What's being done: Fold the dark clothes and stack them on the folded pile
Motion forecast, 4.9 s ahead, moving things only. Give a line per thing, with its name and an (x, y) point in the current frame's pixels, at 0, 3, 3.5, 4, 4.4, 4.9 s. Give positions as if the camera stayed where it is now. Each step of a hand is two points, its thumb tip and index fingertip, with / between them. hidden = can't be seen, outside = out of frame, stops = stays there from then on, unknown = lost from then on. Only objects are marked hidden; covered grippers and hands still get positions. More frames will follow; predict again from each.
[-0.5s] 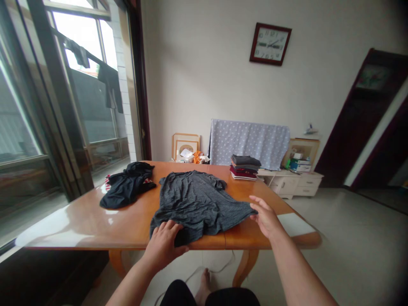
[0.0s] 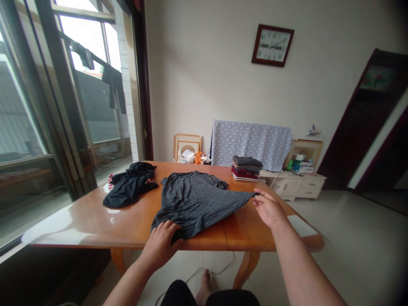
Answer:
dark heather-gray T-shirt: (194, 201) (198, 159) (196, 191) (198, 193) (198, 202) (197, 201)
left hand: (180, 240)/(181, 231) (145, 156)/(145, 156) (144, 202)/(145, 199) (134, 211)/(136, 206) (132, 220)/(131, 215) (176, 223)/(177, 222)
right hand: (256, 197)/(257, 191) (256, 163)/(258, 161) (250, 204)/(250, 202) (260, 215)/(258, 211) (265, 227)/(262, 224) (257, 220)/(254, 219)

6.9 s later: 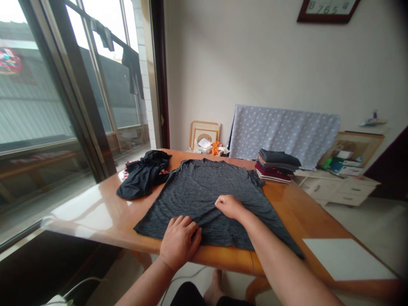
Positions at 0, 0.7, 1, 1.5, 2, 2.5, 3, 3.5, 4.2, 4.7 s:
left hand: (200, 229)/(197, 236) (200, 227)/(196, 232) (204, 227)/(199, 231) (229, 250)/(227, 243) (241, 246)/(233, 236) (216, 227)/(221, 225) (215, 239)/(218, 240) (215, 248)/(219, 249) (211, 245)/(213, 245) (150, 223)/(156, 216)
right hand: (220, 202)/(218, 203) (261, 218)/(258, 220) (296, 236)/(299, 243) (303, 238)/(305, 241) (305, 214)/(303, 209) (310, 215)/(308, 209) (308, 243)/(303, 241) unknown

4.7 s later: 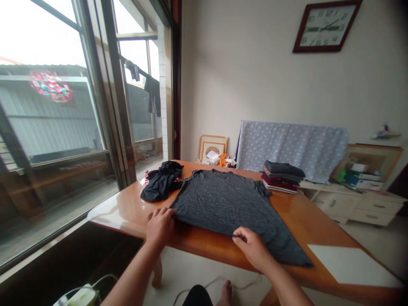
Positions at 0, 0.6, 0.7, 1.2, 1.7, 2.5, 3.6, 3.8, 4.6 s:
left hand: (171, 219)/(176, 214) (157, 221)/(161, 219) (155, 223)/(160, 220) (155, 224)/(158, 223) (192, 220)/(193, 216) (211, 229)/(207, 220) (209, 186)/(207, 188) (208, 181)/(207, 183) (211, 181)/(207, 178)
right hand: (235, 239)/(233, 240) (234, 244)/(230, 244) (233, 244)/(230, 245) (234, 255)/(230, 252) (281, 224)/(276, 228) (299, 243)/(304, 253) (238, 194)/(237, 194) (237, 185)/(236, 185) (236, 177)/(239, 176)

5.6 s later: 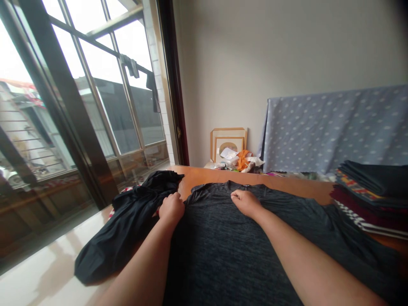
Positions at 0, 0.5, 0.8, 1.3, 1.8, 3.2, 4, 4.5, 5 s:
dark heather-gray T-shirt: (226, 251) (229, 253) (229, 253) (225, 254) (224, 254) (232, 257) (232, 260) (231, 255) (233, 253)
left hand: (181, 199)/(182, 199) (208, 202)/(209, 203) (201, 200)/(198, 203) (190, 192)/(190, 192) (177, 189)/(172, 181) (214, 212)/(209, 201) (202, 201)/(203, 203) (207, 209)/(204, 206) (207, 208)/(204, 205)
right hand: (234, 198)/(232, 199) (233, 198)/(231, 200) (232, 198)/(231, 200) (233, 199)/(231, 200) (233, 198)/(231, 200) (226, 200)/(225, 197) (228, 203)/(228, 199) (231, 199)/(230, 196) (246, 189)/(246, 190)

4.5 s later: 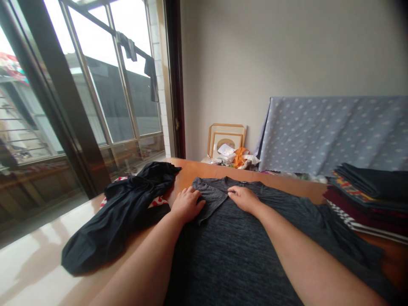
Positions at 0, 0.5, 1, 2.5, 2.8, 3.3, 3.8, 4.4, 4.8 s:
dark heather-gray T-shirt: (226, 248) (229, 246) (229, 248) (245, 259) (241, 259) (234, 262) (231, 285) outside outside
left hand: (206, 202)/(202, 199) (205, 202)/(202, 198) (206, 202)/(202, 198) (202, 197)/(201, 197) (193, 183)/(196, 194) (172, 176)/(184, 187) (154, 200)/(163, 208) (99, 302)/(124, 283) outside
right hand: (229, 193)/(228, 191) (244, 185)/(244, 186) (249, 184)/(250, 186) (199, 246)/(199, 226) (199, 246)/(198, 226) (200, 247)/(198, 227) (199, 249)/(200, 225) outside unknown

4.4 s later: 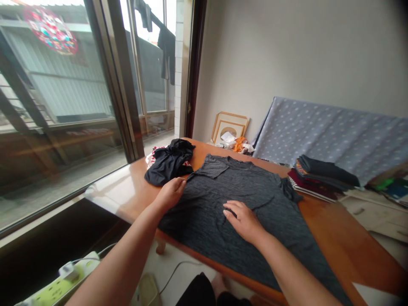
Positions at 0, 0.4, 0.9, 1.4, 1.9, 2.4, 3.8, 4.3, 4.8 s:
dark heather-gray T-shirt: (239, 211) (238, 216) (234, 214) (244, 214) (244, 214) (244, 214) (241, 192) hidden hidden
left hand: (188, 183)/(189, 185) (186, 207)/(187, 201) (182, 214)/(180, 198) (192, 214)/(190, 202) (192, 212)/(189, 202) (214, 204)/(208, 204) (240, 193)/(236, 193) stops
right hand: (227, 212)/(223, 206) (216, 251)/(216, 248) (213, 253)/(212, 257) (247, 256)/(242, 256) (316, 272)/(312, 274) (335, 281)/(330, 269) (292, 186)/(294, 183) unknown

